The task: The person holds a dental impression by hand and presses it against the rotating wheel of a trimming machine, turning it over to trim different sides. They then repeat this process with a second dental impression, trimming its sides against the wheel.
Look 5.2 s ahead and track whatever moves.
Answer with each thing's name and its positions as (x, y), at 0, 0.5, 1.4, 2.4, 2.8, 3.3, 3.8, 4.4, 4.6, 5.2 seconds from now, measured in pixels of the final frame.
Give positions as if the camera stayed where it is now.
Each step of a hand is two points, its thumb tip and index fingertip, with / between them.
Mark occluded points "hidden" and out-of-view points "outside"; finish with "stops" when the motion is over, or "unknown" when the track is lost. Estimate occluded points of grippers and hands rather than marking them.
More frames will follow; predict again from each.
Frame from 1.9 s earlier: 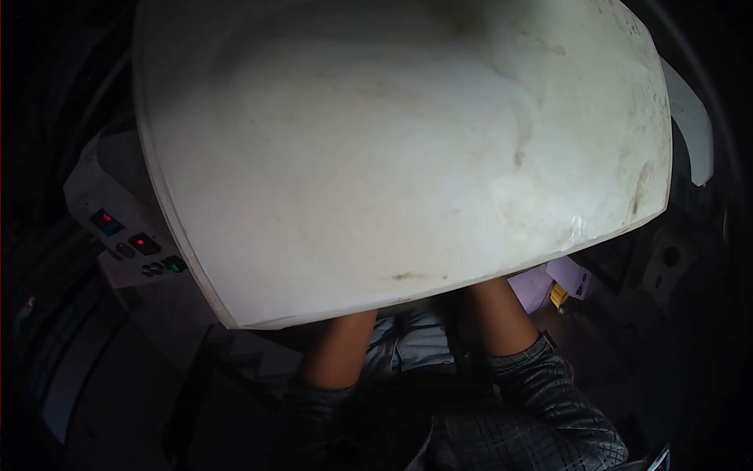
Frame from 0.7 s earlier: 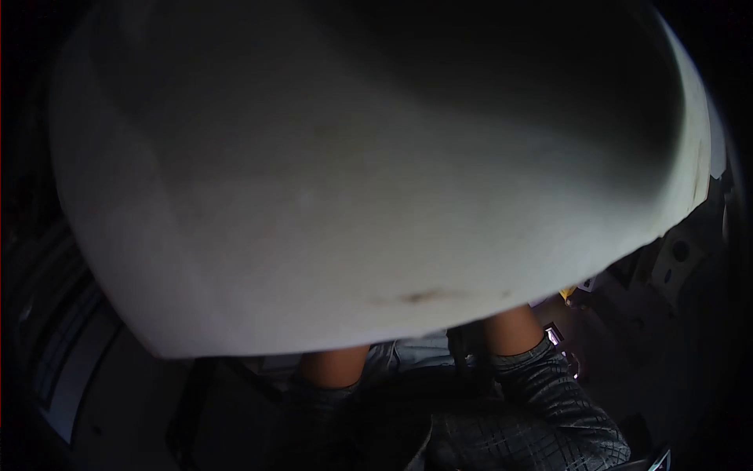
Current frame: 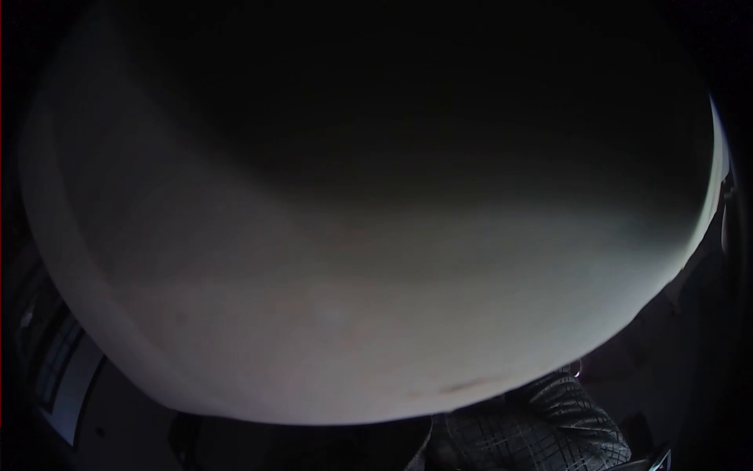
left hand: (371, 230)/(365, 215) (373, 227)/(371, 215) (383, 196)/(379, 181) (378, 171)/(380, 155) (386, 171)/(386, 154) (385, 168)/(389, 151) (396, 166)/(398, 149) (407, 179)/(392, 141) (412, 179)/(403, 138) (407, 167)/(398, 132)

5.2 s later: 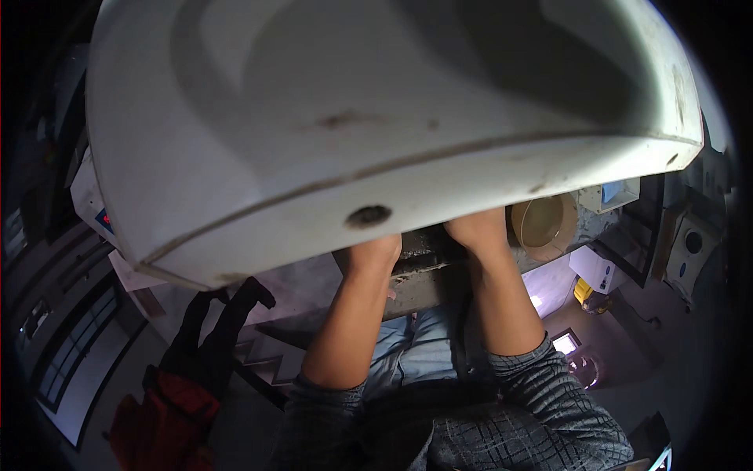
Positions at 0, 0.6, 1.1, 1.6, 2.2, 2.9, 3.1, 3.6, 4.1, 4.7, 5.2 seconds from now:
left hand: (393, 193)/(383, 162) (379, 187)/(367, 155) (372, 177)/(357, 148) (385, 180)/(377, 152) (393, 185)/(392, 164) (386, 165)/(384, 151) (374, 162)/(366, 142) (382, 159)/(373, 137) (390, 187)/(382, 168) (388, 188)/(383, 156) (391, 185)/(384, 154)
right hand: (433, 181)/(435, 177) (430, 169)/(437, 173) (428, 178)/(430, 168) (432, 180)/(432, 169) (437, 185)/(439, 177) (438, 175)/(441, 168) (432, 178)/(435, 169) (428, 173)/(431, 158) (433, 179)/(437, 169) (432, 184)/(432, 167) (432, 179)/(430, 168)

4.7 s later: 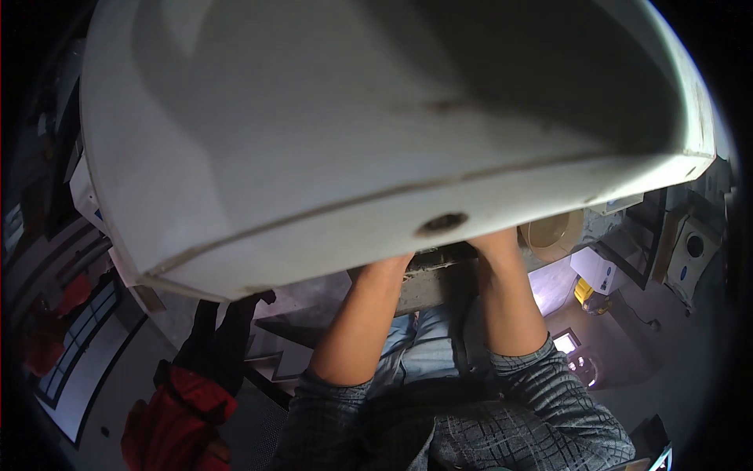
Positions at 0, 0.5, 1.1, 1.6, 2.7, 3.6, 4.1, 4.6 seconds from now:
left hand: (398, 187)/(394, 155) (402, 185)/(395, 153) (409, 183)/(389, 151) (391, 182)/(375, 151) (401, 177)/(389, 155) (402, 185)/(383, 158) (386, 169)/(384, 159) (384, 178)/(371, 167)
right hand: (444, 184)/(444, 167) (444, 180)/(443, 169) (467, 174)/(472, 154) (453, 173)/(461, 147) (436, 183)/(436, 163) (437, 183)/(438, 156) (439, 181)/(443, 154) (435, 174)/(441, 155)

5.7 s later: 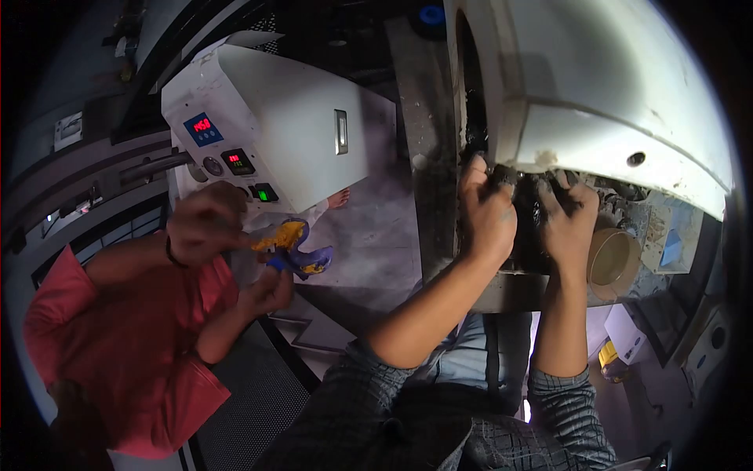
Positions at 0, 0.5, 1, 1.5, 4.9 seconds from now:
left hand: (512, 182)/(506, 151) (508, 176)/(501, 156) (486, 178)/(488, 162) (481, 185)/(499, 172) (504, 184)/(497, 165)
right hand: (543, 185)/(542, 169) (543, 187)/(553, 179) (540, 202)/(541, 187) (548, 198)/(551, 185) (537, 200)/(541, 187)

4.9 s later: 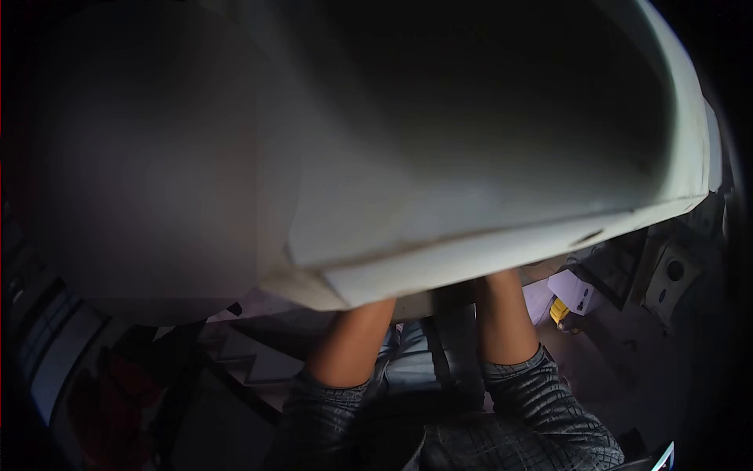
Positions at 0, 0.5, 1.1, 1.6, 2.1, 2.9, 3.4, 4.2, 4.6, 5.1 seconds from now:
slurry-covered dental impression: hidden hidden hidden hidden (386, 154) (395, 153) (395, 156) (401, 159) (401, 205) (395, 208)
left hand: (405, 189)/(395, 171) (396, 186)/(392, 172) (393, 169)/(396, 157) (398, 146)/(399, 141) (409, 153)/(407, 122) (414, 163)/(404, 124) (413, 162)/(396, 133) (407, 167)/(411, 142) (396, 207)/(402, 189) (395, 228)/(400, 202)
right hand: (444, 200)/(447, 185) (428, 204)/(438, 181) (431, 208)/(438, 182) (427, 196)/(433, 171) (435, 199)/(438, 175) (437, 201)/(436, 177) (438, 198)/(434, 176) (446, 195)/(436, 172) (433, 238)/(450, 197) (418, 243)/(436, 199)

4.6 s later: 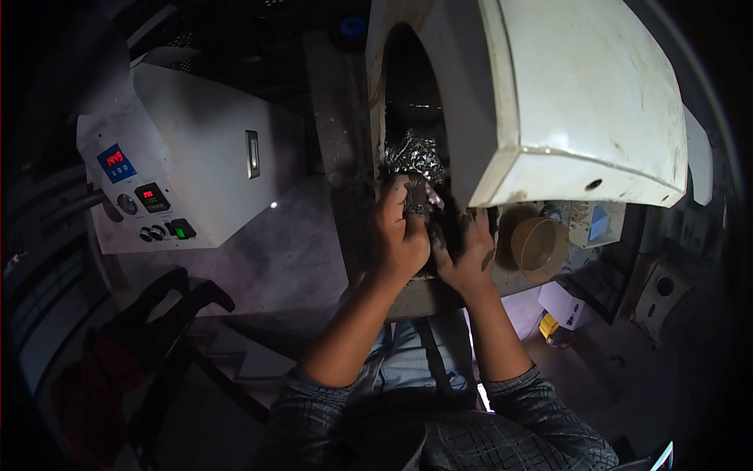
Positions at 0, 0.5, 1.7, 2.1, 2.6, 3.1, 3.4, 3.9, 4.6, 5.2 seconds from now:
slurry-covered dental impression: (418, 198) (412, 201) hidden hidden hidden hidden hidden hidden (425, 195) (432, 183)
left hand: (414, 199)/(421, 184) (410, 219)/(417, 196) (429, 226)/(434, 203) (428, 225)/(432, 201) (426, 223)/(429, 198) (433, 216)/(432, 196) (434, 214)/(433, 192) (436, 217)/(433, 192) (426, 212)/(427, 186) (418, 186)/(426, 160)
right hand: (442, 232)/(461, 196) (428, 236)/(448, 196) (433, 228)/(466, 186) (428, 227)/(462, 187) (423, 222)/(459, 179) (417, 230)/(460, 177) (419, 236)/(455, 180) (437, 222)/(454, 187) (439, 231)/(450, 219) (479, 197)/(482, 181)

